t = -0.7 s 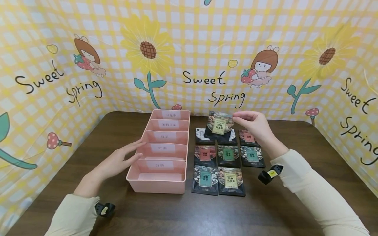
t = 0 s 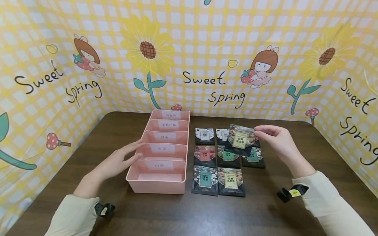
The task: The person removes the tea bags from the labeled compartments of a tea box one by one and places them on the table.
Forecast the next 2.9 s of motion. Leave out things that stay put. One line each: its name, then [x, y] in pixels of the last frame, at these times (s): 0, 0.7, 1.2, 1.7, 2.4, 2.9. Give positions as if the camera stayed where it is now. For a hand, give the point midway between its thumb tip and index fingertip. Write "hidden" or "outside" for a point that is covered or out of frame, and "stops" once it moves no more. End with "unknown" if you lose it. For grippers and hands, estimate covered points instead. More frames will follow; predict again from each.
black tea bag with yellow label: [240, 140] [256, 162] [260, 174] [260, 180] stops
right hand: [247, 130] [261, 153] [264, 161] [260, 165] [256, 170] [258, 170]

